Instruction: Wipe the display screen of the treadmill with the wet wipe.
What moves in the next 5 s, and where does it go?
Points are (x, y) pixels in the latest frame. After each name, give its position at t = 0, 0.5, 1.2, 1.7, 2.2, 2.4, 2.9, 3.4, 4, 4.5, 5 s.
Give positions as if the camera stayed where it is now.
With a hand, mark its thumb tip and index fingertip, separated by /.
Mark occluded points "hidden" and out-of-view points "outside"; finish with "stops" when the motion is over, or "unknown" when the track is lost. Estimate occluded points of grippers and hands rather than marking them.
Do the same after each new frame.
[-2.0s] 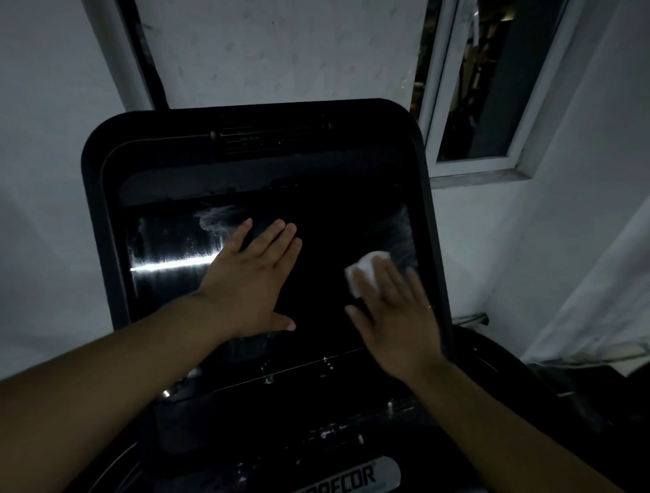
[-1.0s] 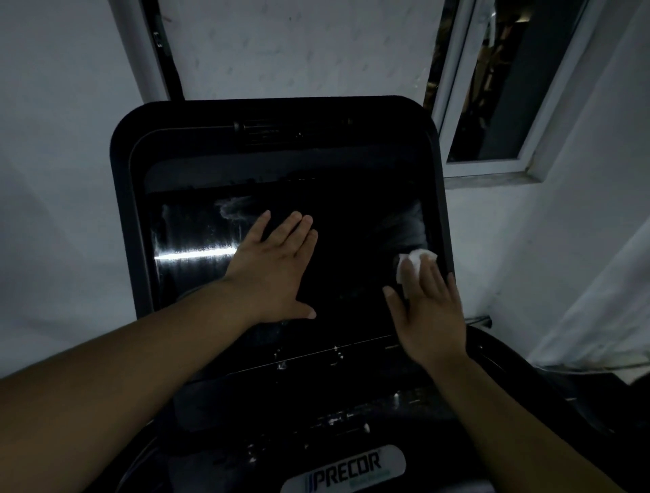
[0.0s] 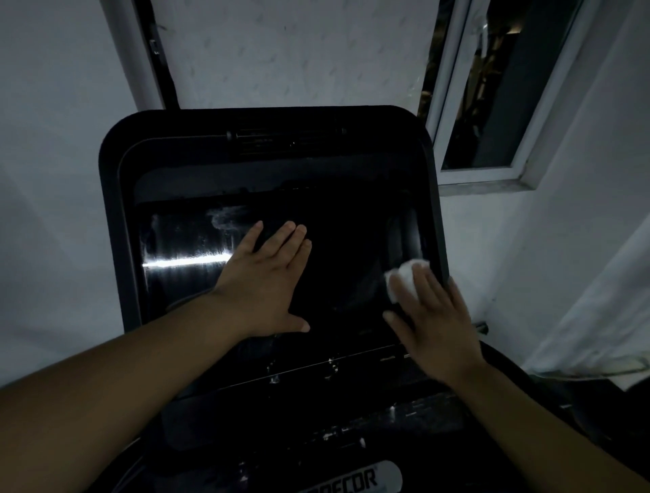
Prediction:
white wet wipe: (406, 278) (401, 290) (344, 333) (353, 324) (279, 339) (334, 312) (285, 246) (238, 214) (304, 292) (278, 364) (291, 391)
left hand: (314, 323)/(308, 232) (312, 322)/(307, 233) (309, 324)/(308, 233) (275, 321)/(297, 235) (222, 328)/(244, 249) (214, 325)/(243, 251) (209, 314)/(245, 249) (147, 354)/(157, 265) (158, 353)/(143, 259) (231, 396)/(228, 299) (274, 432)/(268, 334)
right hand: (388, 312)/(397, 276) (382, 319)/(393, 285) (320, 369)/(331, 327) (329, 359)/(339, 319) (256, 386)/(263, 340) (310, 346)/(323, 308) (260, 287)/(273, 246) (226, 255)/(227, 214) (283, 330)/(297, 290) (261, 410)/(272, 362) (268, 443)/(282, 387)

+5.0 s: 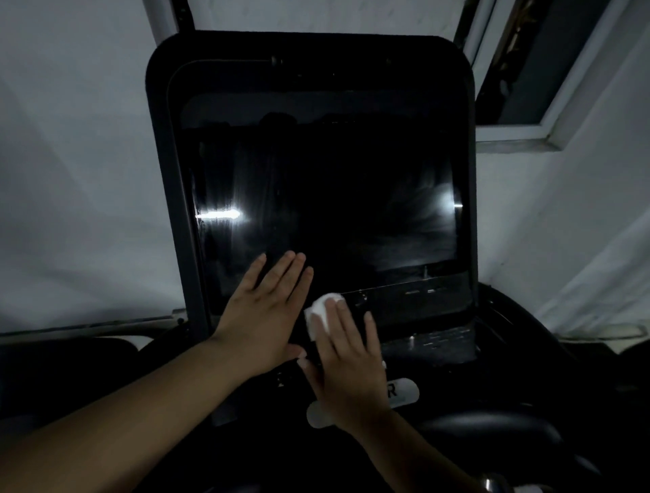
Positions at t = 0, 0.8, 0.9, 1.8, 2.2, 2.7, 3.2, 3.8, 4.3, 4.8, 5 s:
white wet wipe: (324, 314) (444, 267) (418, 272) (250, 314) (229, 265) (198, 177) (233, 293) (259, 276) (294, 257) (339, 265) (379, 287)
left hand: (312, 343)/(308, 260) (296, 355)/(296, 267) (296, 356)/(297, 267) (211, 360)/(208, 265) (208, 353)/(196, 258) (212, 348)/(207, 253) (209, 355)/(203, 254) (242, 334)/(232, 228) (264, 321)/(252, 210) (280, 329)/(263, 211) (310, 350)/(303, 230)
right hand: (304, 355)/(316, 310) (414, 287)/(438, 262) (383, 297)/(411, 266) (240, 365)/(245, 318) (224, 317)/(221, 270) (206, 216)/(198, 182) (246, 327)/(226, 298) (258, 286)/(260, 280) (305, 254)/(298, 246) (365, 272)/(350, 270) (407, 304)/(392, 298)

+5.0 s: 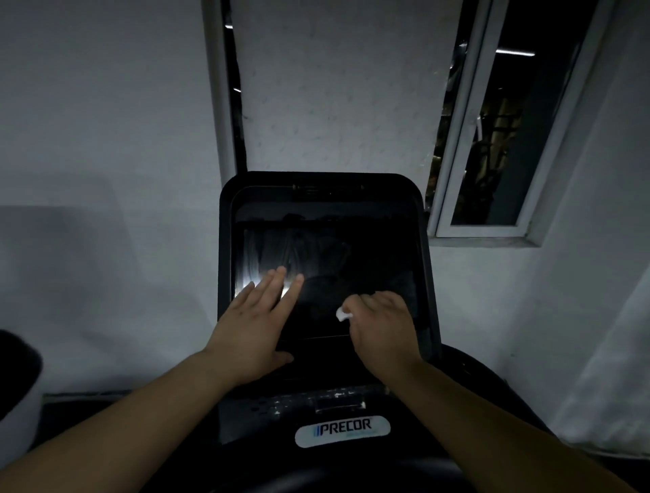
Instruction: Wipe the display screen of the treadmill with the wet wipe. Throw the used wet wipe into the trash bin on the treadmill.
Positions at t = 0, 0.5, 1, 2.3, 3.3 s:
white wet wipe: (343, 314) (416, 371) (496, 487) hidden hidden
left hand: (298, 351)/(296, 270) (365, 435)/(365, 331) outside/(404, 454) unknown
right hand: (362, 328)/(349, 319) (434, 385)/(426, 377) outside unknown

